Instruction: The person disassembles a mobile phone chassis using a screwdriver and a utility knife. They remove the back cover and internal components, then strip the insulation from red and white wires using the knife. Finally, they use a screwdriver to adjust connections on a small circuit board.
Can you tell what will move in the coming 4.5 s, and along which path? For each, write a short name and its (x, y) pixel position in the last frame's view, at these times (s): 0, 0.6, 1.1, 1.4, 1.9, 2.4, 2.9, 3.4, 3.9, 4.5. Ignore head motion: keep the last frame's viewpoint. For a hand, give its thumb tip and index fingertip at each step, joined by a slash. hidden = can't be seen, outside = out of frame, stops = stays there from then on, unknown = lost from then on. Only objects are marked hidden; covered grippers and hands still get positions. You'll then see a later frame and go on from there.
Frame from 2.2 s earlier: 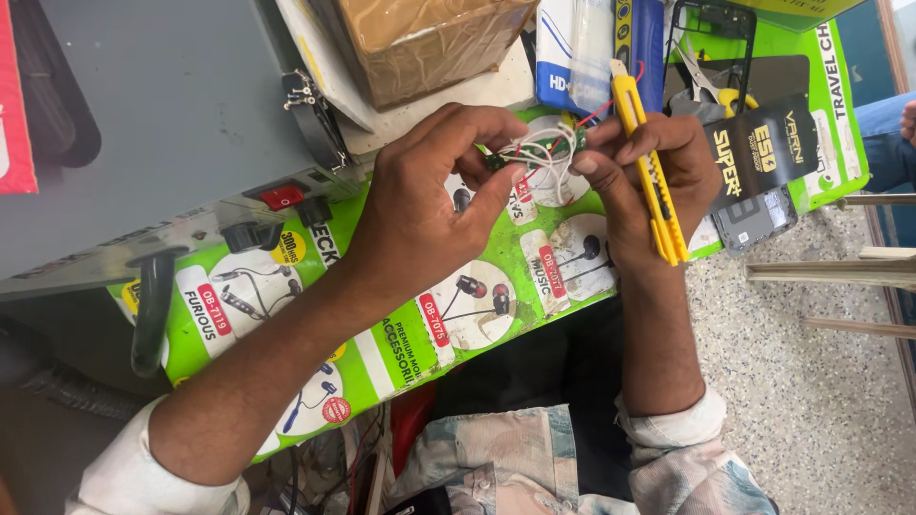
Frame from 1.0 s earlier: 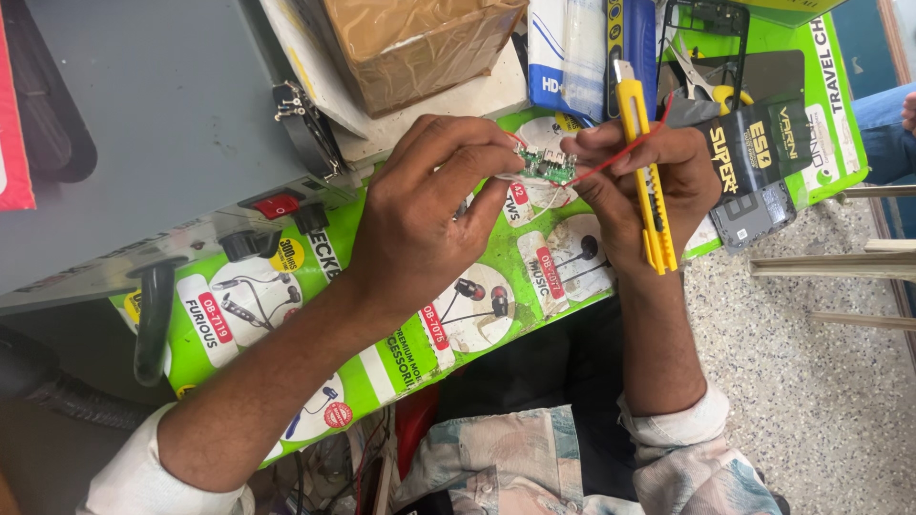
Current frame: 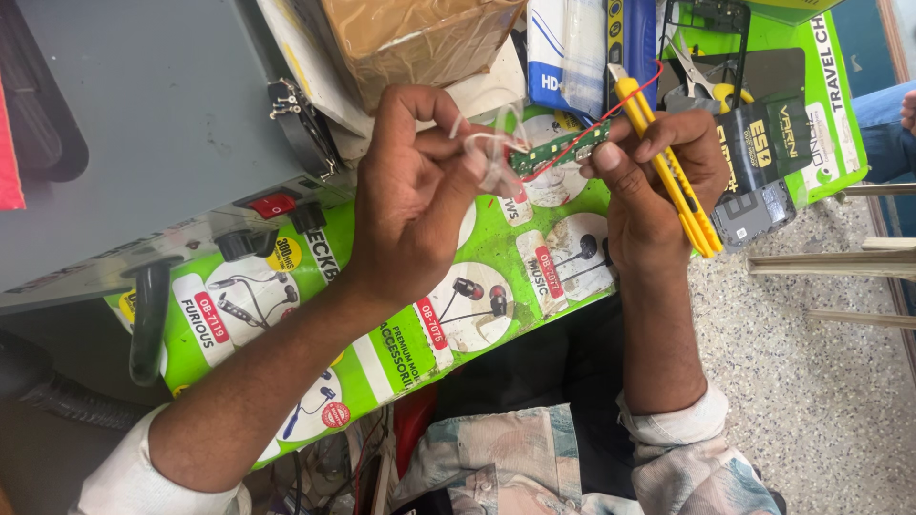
small green circuit board with red and white wires: (560, 149) (491, 167) (466, 130) (483, 140) (477, 137) (472, 134) (468, 132) (474, 130) (459, 120) (466, 137)
yellow utility knife: (666, 163) (603, 174) (588, 158) (540, 164) stops
blue precision screwdriver: hidden hidden hidden hidden hidden hidden hidden (611, 146) (666, 108) (641, 102)
taped brown cardboard box: (418, 34) (418, 34) (418, 34) (418, 34) outside outside outside stops
blue and white screen protector packet: (565, 43) (565, 43) (565, 43) (565, 43) (565, 43) (565, 43) (565, 43) (565, 43) outside (544, 8)
left hand: (478, 157)/(464, 130) (498, 187)/(522, 147) (480, 150)/(502, 125) (503, 152)/(513, 147) (498, 168)/(496, 145) (489, 176)/(483, 145) (484, 139)/(489, 150) (484, 149)/(498, 148) (466, 141)/(492, 113) (472, 155)/(478, 125)
right hand: (607, 152)/(646, 154) (558, 162)/(571, 154) (628, 161)/(615, 108) (597, 125)/(611, 97) (448, 122)/outside (456, 111)/(473, 11) outside (588, 151)/(609, 138) (663, 127)/(685, 113) (625, 141)/(601, 116)

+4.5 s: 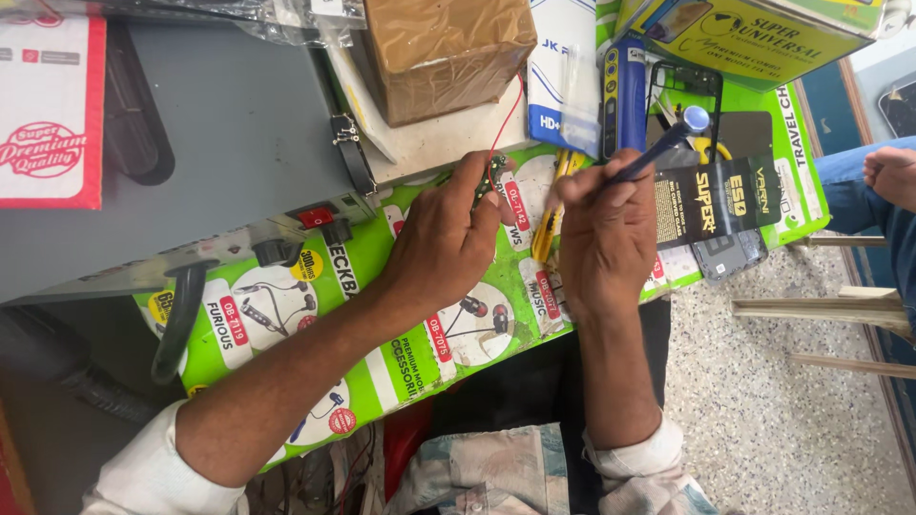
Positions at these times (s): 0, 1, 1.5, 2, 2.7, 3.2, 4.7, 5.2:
small green circuit board with red and white wires: (490, 177) (484, 177) (482, 175) (481, 160) hidden hidden hidden hidden
blue precision screwdriver: (644, 157) (577, 205) (574, 202) (557, 199) (549, 189) (546, 192) (559, 203) (550, 199)
left hand: (494, 193)/(500, 167) (487, 194)/(491, 169) (485, 198)/(490, 156) (474, 186)/(474, 144) (466, 188)/(463, 124) (469, 195)/(469, 130) (483, 203)/(492, 138) (478, 206)/(485, 138)
right hand: (630, 189)/(610, 167) (549, 194)/(555, 179) (546, 191)/(553, 176) (579, 200)/(547, 171) (545, 196)/(545, 179) (536, 199)/(544, 182) (541, 200)/(550, 183) (535, 200)/(547, 165)

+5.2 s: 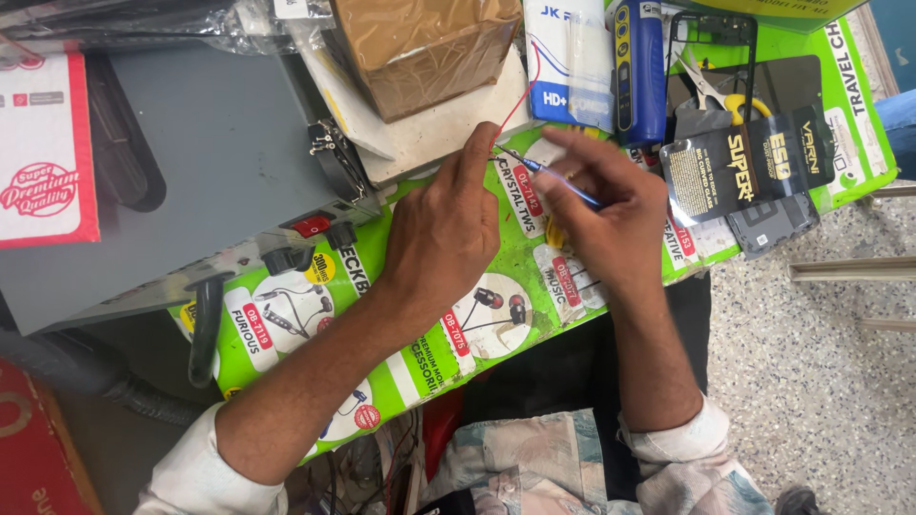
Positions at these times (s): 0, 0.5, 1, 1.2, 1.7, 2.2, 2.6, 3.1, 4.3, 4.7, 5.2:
small green circuit board with red and white wires: hidden hidden hidden hidden (523, 193) (524, 191) (513, 188) (503, 188) (483, 194) stops
blue precision screwdriver: (555, 180) (546, 183) (549, 184) (553, 180) (574, 206) (567, 209) (578, 204) (572, 203) (565, 204) stops
left hand: (482, 192)/(482, 122) (482, 195)/(478, 116) (481, 198)/(479, 113) (489, 196)/(502, 105) (523, 194)/(545, 159) (517, 191)/(549, 186) (506, 180)/(525, 178) (493, 188)/(527, 175) (480, 181)/(505, 179) stops
right hand: (539, 183)/(550, 144) (528, 192)/(544, 164) (527, 197)/(540, 160) (551, 178)/(550, 163) (596, 203)/(578, 192) (585, 209)/(580, 195) (568, 212)/(578, 196) (569, 198)/(571, 186) stops

